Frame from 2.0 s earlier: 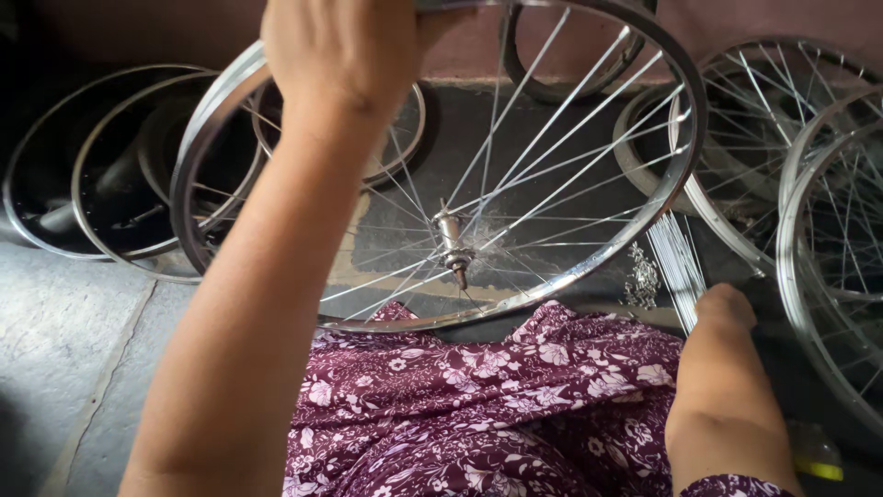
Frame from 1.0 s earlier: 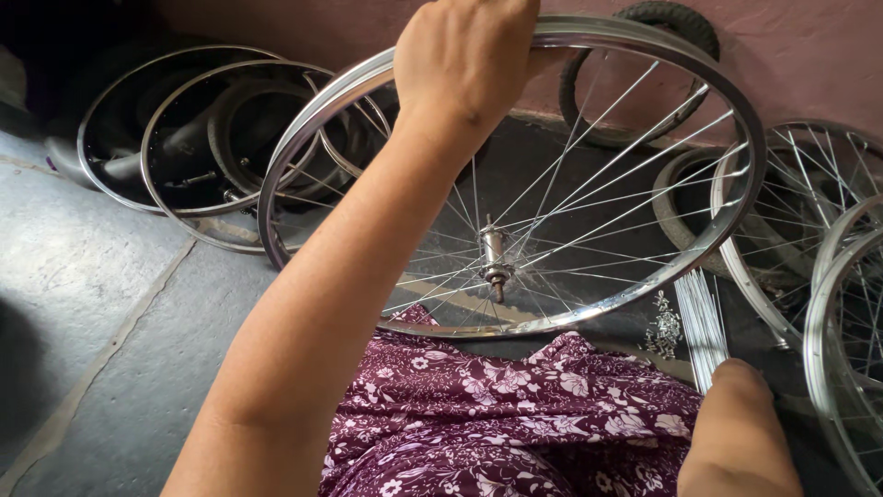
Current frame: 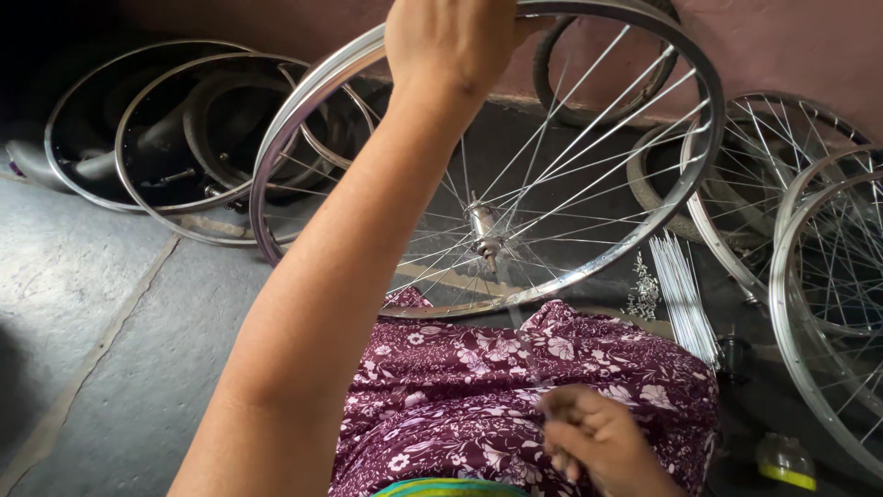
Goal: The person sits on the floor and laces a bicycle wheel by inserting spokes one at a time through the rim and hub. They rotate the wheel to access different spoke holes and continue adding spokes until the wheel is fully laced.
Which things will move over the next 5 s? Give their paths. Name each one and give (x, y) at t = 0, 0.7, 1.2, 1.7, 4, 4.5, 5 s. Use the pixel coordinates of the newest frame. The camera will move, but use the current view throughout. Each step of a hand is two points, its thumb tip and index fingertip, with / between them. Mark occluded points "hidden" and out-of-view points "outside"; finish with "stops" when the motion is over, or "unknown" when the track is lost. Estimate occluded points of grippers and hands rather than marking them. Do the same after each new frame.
silver bicycle wheel with hub: (486, 157) (492, 170) (492, 173) (493, 174) hidden hidden (503, 173)
thin steel spoke: (527, 345) (510, 363) (495, 348) (493, 342) hidden hidden hidden
thin steel spoke: hidden hidden hidden hidden (714, 285) (592, 401) (528, 367)
left hand: (544, 23)/outside (560, 41)/(513, 22) (561, 44)/(514, 25) (551, 51)/(507, 28) unknown
right hand: (550, 426)/(539, 404) (516, 411)/(513, 405) (496, 396)/(499, 385) (494, 384)/(492, 369) (720, 302)/(724, 300) (578, 378)/(573, 336) (522, 343)/(515, 308)

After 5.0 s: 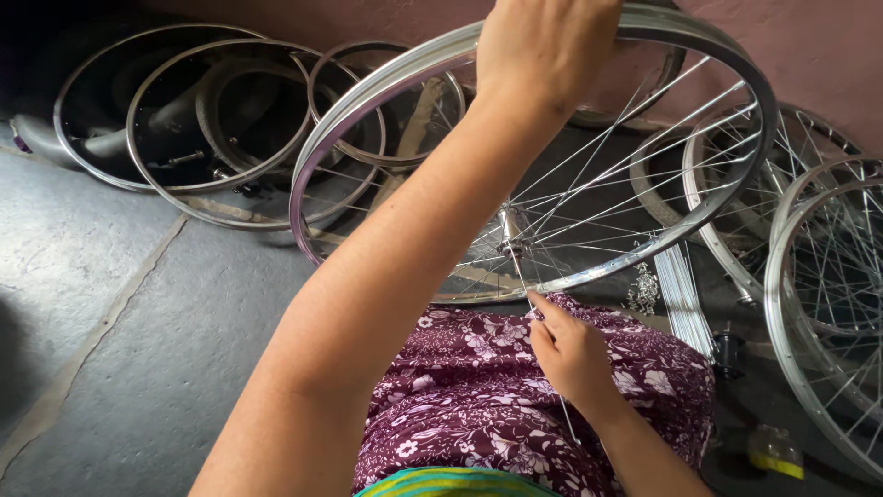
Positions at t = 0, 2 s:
thin steel spoke: (542, 345) (518, 229)
right hand: (537, 322)/(531, 289) (521, 273)/(523, 265)

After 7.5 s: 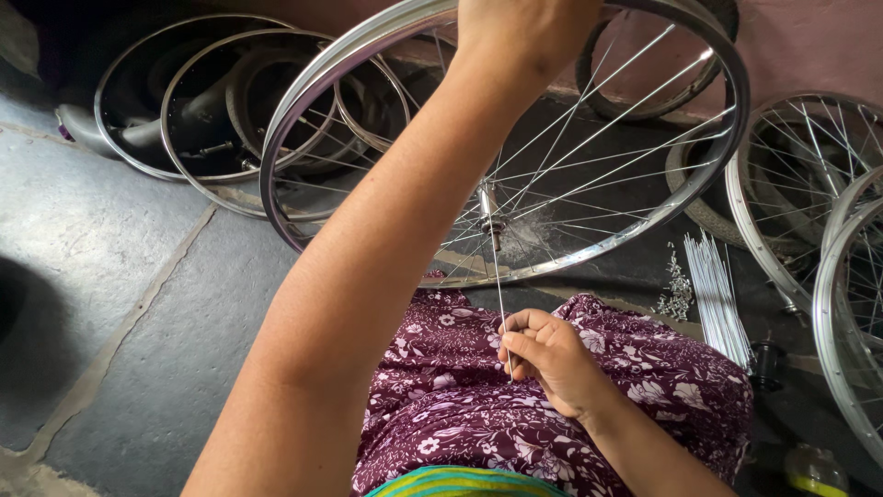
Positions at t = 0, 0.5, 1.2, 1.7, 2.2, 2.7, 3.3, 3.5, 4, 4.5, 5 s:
silver bicycle wheel with hub: hidden hidden (509, 136) (543, 146) (541, 147) (542, 123) (567, 106) (566, 104) (539, 107) (524, 126) (533, 140)
thin steel spoke: (501, 298) (503, 271) (492, 210) hidden hidden hidden hidden hidden hidden hidden hidden
thin steel spoke: hidden hidden hidden hidden hidden hidden hidden hidden (752, 275) (572, 345) (535, 287)
right hand: (505, 337)/(503, 335) (509, 292)/(504, 276) (494, 260)/(497, 246) (520, 255)/(518, 242) (516, 253)/(518, 242) (641, 235)/(637, 231) (720, 302)/(727, 301) (723, 303)/(729, 305) (766, 290)/(766, 299) (578, 365)/(573, 330) (536, 291)/(534, 260)

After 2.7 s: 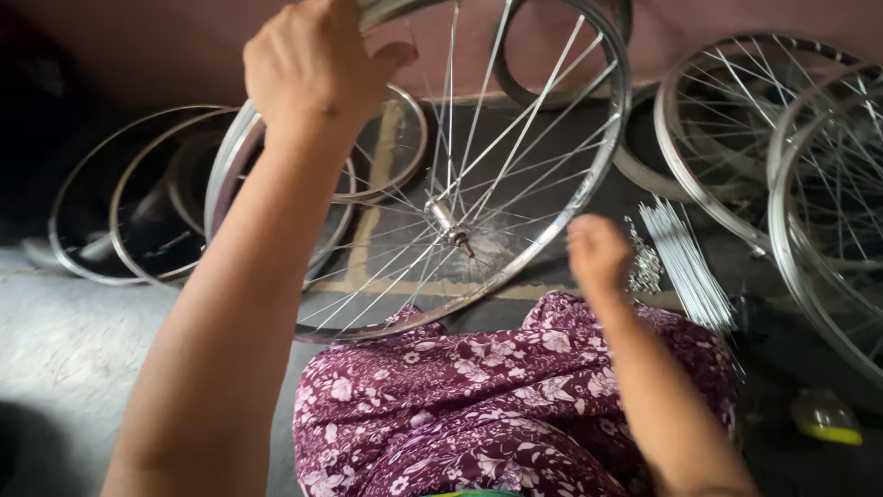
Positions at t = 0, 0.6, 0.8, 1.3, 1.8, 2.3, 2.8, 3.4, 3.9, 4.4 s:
silver bicycle wheel with hub: (421, 159) (449, 132) (449, 129) (421, 141) (415, 161) (423, 175) (441, 169) stops
thin steel spoke: hidden hidden hidden (714, 231) (532, 361) (481, 311) (484, 291) (489, 285) (480, 267) (461, 243)
left hand: (406, 54)/(350, 26) (403, 38)/(359, 16) (402, 38)/(362, 12) (385, 51)/(347, 14) (357, 82)/(318, 67) (353, 101)/(311, 89) (394, 80)/(367, 58) (391, 63)/(386, 42) (407, 61)/(396, 41) (399, 63)/(392, 41)
right hand: (581, 226)/(576, 223) (694, 265)/(702, 262) (697, 265)/(705, 265) (731, 244)/(735, 252) (541, 381)/(529, 344) (481, 316)/(474, 283) (492, 315)/(482, 281) (500, 313)/(493, 279) (482, 287)/(488, 243) (473, 330)/(463, 302)

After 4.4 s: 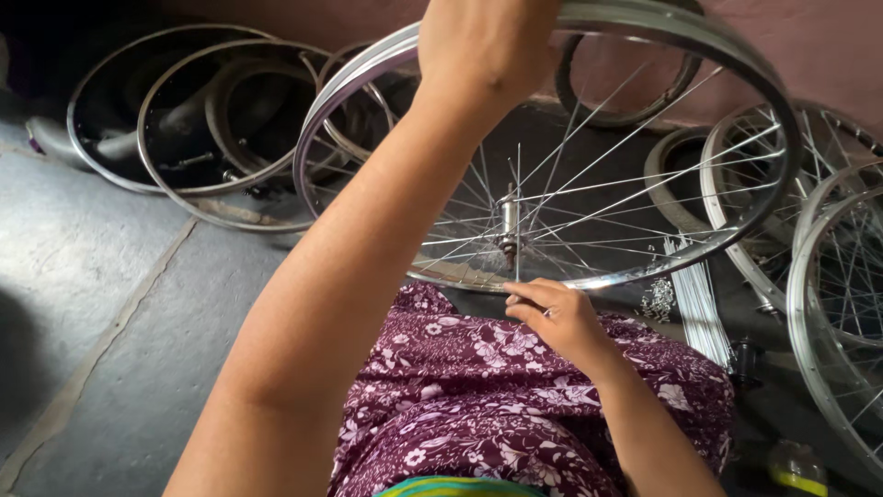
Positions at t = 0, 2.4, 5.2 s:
right hand: (511, 312)/(505, 284) (542, 376)/(536, 342) (696, 315)/(707, 312)

